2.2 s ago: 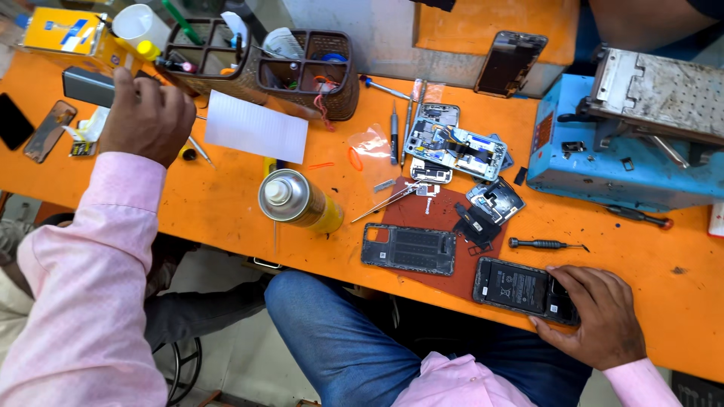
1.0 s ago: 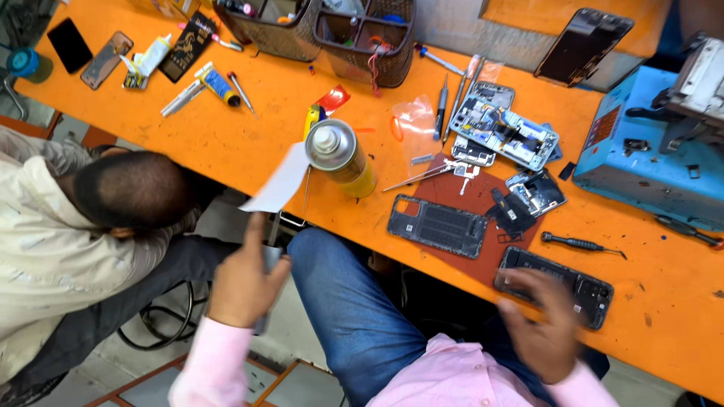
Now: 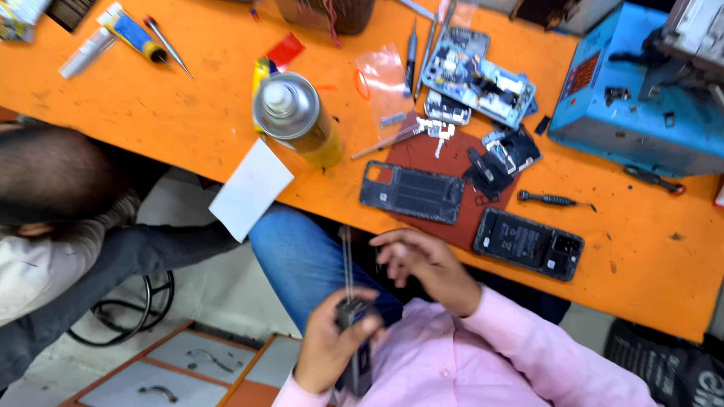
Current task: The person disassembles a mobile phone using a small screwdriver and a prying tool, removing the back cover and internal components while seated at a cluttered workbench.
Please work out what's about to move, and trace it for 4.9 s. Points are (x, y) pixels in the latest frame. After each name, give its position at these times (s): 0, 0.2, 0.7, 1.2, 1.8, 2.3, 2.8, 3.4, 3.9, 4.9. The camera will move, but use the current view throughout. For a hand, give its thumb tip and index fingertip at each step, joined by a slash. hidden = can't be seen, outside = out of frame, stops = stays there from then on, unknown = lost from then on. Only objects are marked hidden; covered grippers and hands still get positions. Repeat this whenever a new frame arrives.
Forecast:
grey electric glue-removal tool with thin metal rod: (355, 328) (424, 316) (418, 293) (415, 300) (415, 299) (421, 293) (423, 289) (425, 287) (428, 284) (436, 276)
left hand: (373, 320)/(373, 299) (427, 271)/(453, 282) (426, 293)/(429, 280) (423, 307)/(412, 288) (424, 304)/(412, 290) (431, 297)/(420, 284) (434, 292)/(421, 277) (435, 292)/(422, 274) (440, 289)/(425, 271) (448, 281)/(427, 263)
right hand: (397, 248)/(376, 244) (459, 256)/(435, 252) (493, 260)/(512, 226) (469, 253)/(495, 202) (464, 246)/(490, 201) stops

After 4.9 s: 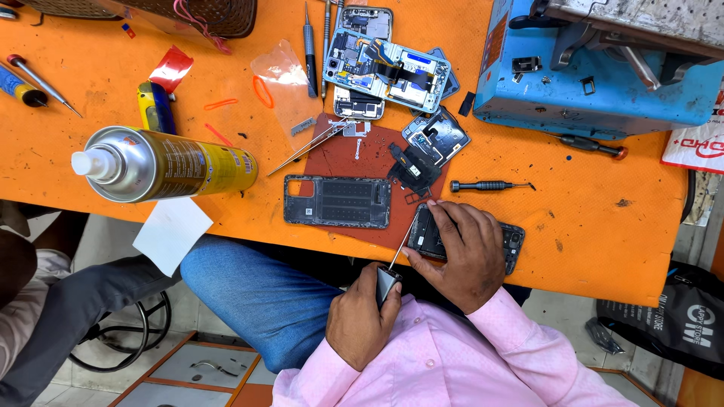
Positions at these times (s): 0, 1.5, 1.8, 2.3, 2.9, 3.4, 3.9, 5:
grey electric glue-removal tool with thin metal rod: (386, 283) (371, 308) (369, 311) (372, 309) (375, 307) (376, 304) (379, 297) (387, 282)
left hand: (398, 287)/(377, 269) (381, 314)/(368, 291) (380, 319)/(366, 296) (383, 316)/(367, 292) (386, 313)/(368, 291) (387, 310)/(367, 288) (390, 301)/(371, 279) (401, 286)/(378, 269)

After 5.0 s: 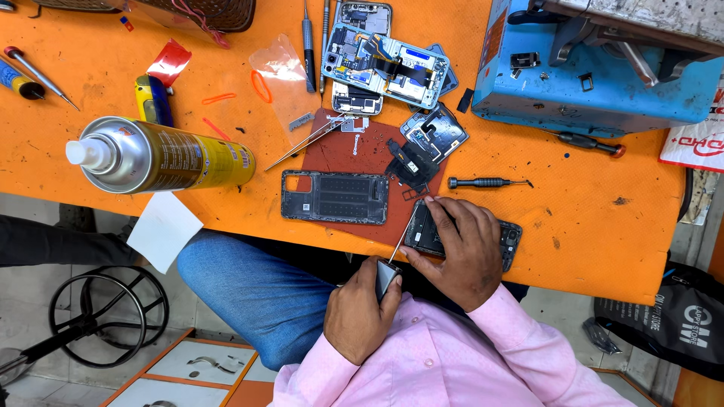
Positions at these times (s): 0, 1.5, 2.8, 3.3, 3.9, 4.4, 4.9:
grey electric glue-removal tool with thin metal rod: (385, 276) (371, 305) (384, 304) (389, 299) (395, 294) (399, 291) (401, 287)
black phone with exposed battery: (462, 235) (475, 235) (491, 237) stops
left hand: (399, 280)/(376, 263) (382, 314)/(364, 284) (395, 315)/(379, 287) (400, 309)/(385, 282) (407, 305)/(389, 276) (409, 301)/(393, 271) (413, 297)/(397, 269)
right hand: (405, 251)/(430, 198) (425, 276)/(440, 237) (438, 258)/(463, 243) stops

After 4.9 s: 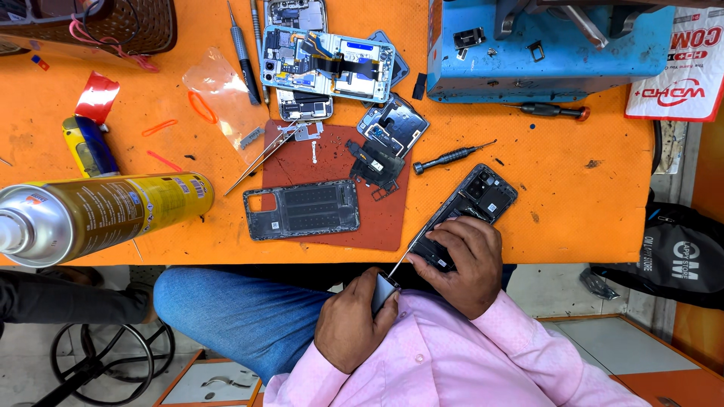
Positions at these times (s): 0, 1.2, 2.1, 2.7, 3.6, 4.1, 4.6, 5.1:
grey electric glue-removal tool with thin metal rod: (384, 288) (383, 339) (365, 288) (385, 284) stops
left hand: (396, 297)/(376, 271) (394, 362)/(395, 319) (378, 298)/(359, 263) (398, 291)/(376, 272) (402, 289)/(378, 267) (403, 289)/(380, 269) stops
right hand: (412, 256)/(432, 234) (469, 324)/(466, 296) (581, 210)/(587, 204) (428, 241)/(456, 218) stops

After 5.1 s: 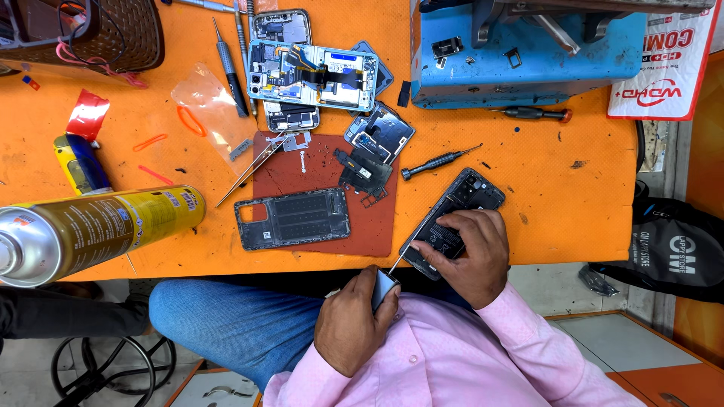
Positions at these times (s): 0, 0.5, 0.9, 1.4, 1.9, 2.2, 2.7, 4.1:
left hand: (398, 290)/(374, 276) (399, 291)/(373, 276) (396, 295)/(372, 272) (398, 293)/(372, 272) (403, 289)/(376, 271) (404, 286)/(378, 272) (408, 281)/(380, 259) (408, 283)/(378, 261)

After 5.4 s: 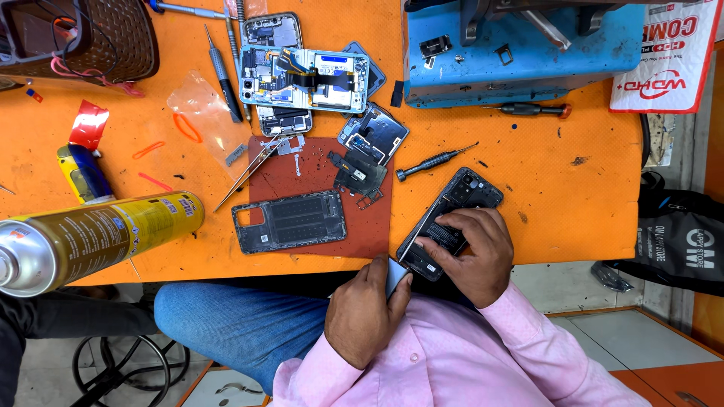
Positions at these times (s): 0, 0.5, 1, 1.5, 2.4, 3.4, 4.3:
grey electric glue-removal tool with thin metal rod: (395, 274) (368, 286) (351, 307) (386, 348) (362, 340) (355, 320) (362, 320)
left hand: (411, 278)/(382, 258) (383, 287)/(360, 262) (365, 313)/(348, 282) (396, 371)/(397, 323) (367, 361)/(357, 317) (363, 336)/(349, 297) (373, 335)/(355, 297)
right hand: (421, 239)/(444, 220) (439, 217)/(442, 201) (458, 209)/(459, 202) (474, 320)/(468, 311) (513, 259)/(529, 243) (427, 287)/(444, 263) (426, 286)/(453, 255)

